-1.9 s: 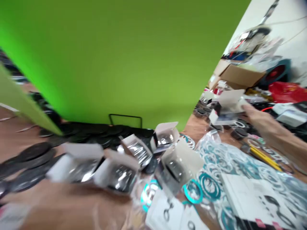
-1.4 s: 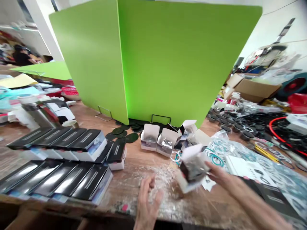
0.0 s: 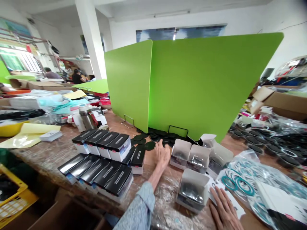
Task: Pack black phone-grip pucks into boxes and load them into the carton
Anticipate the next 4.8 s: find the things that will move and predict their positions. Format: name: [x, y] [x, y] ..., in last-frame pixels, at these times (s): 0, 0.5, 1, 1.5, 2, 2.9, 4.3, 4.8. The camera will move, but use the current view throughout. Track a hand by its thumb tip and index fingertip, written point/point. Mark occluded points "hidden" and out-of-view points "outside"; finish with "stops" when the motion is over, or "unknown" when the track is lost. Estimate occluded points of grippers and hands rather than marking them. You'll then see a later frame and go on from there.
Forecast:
round black puck: hidden hidden [164, 159] [165, 166] [165, 183] [165, 187] [198, 199] [189, 185]
left hand: [167, 144]/[162, 140] [152, 136]/[146, 134] [167, 150]/[163, 146] [170, 170]/[165, 162] [168, 186]/[163, 173] [164, 180]/[161, 181] [188, 186]/[184, 181] [189, 188]/[186, 174]

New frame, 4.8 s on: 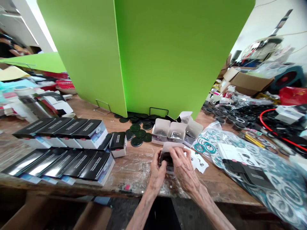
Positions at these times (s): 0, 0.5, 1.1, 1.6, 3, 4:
small black and white product box: [170, 158] [169, 158] [172, 158] [170, 162] [18, 157] [32, 151]
small black and white product box: [177, 134] [177, 134] [177, 134] [177, 134] [174, 143] [170, 166]
left hand: [166, 160]/[164, 150] [166, 160]/[164, 150] [165, 161]/[166, 154] [165, 167]/[166, 155] [29, 159]/[6, 154] [143, 142]/[140, 135]
right hand: [175, 161]/[167, 152] [174, 159]/[167, 150] [180, 159]/[180, 149] [175, 170]/[173, 156] [182, 144]/[184, 150] [193, 169]/[196, 162]

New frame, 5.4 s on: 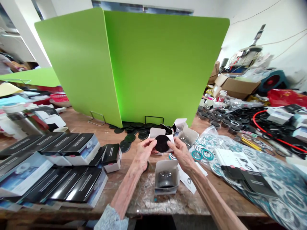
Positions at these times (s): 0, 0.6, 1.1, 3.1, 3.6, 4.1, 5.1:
small black and white product box: [166, 178] [167, 178] [168, 177] [12, 190] [34, 177] stops
small black and white product box: [156, 134] [156, 134] [156, 134] [156, 134] [156, 134] [159, 145] [163, 173]
round black puck: [162, 143] [165, 173] hidden hidden hidden hidden hidden
left hand: [159, 138]/[158, 140] [162, 181]/[158, 167] [162, 185]/[160, 171] [21, 188]/[12, 186] [150, 153]/[144, 142] [159, 152]/[153, 144] [139, 160]/[138, 160]
right hand: [170, 140]/[168, 141] [176, 175]/[165, 165] [183, 176]/[182, 161] unknown

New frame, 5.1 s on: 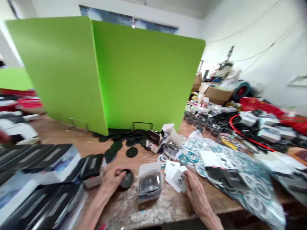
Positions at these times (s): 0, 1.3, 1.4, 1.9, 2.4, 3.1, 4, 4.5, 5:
round black puck: [126, 179] [149, 183] [148, 183] hidden hidden hidden hidden hidden hidden
left hand: [125, 171]/[123, 171] [143, 190]/[141, 177] [143, 190]/[141, 177] [144, 191]/[141, 178] [146, 197]/[145, 182] [143, 197]/[148, 188] [104, 189]/[101, 183] [142, 190]/[143, 185] [151, 183]/[148, 172]
right hand: [185, 179]/[181, 174] [157, 180]/[147, 176] [156, 182]/[147, 174] [164, 180]/[161, 167] [159, 195]/[156, 179] [161, 195]/[152, 183] [138, 164]/[136, 156] [187, 142]/[184, 144] [183, 147]/[181, 151]

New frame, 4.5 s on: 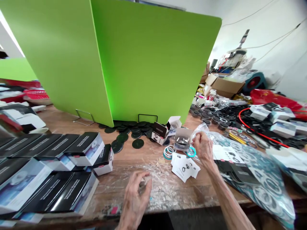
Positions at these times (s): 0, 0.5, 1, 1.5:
small black and white product box: [182, 140] [184, 138] [158, 169] [158, 169]
left hand: [150, 179]/[151, 174] [159, 172]/[155, 162] [146, 173]/[146, 155] [144, 142]/[141, 141]
right hand: [195, 134]/[192, 135] [191, 138]/[189, 142] [185, 170]/[187, 162] [192, 166]/[189, 163]

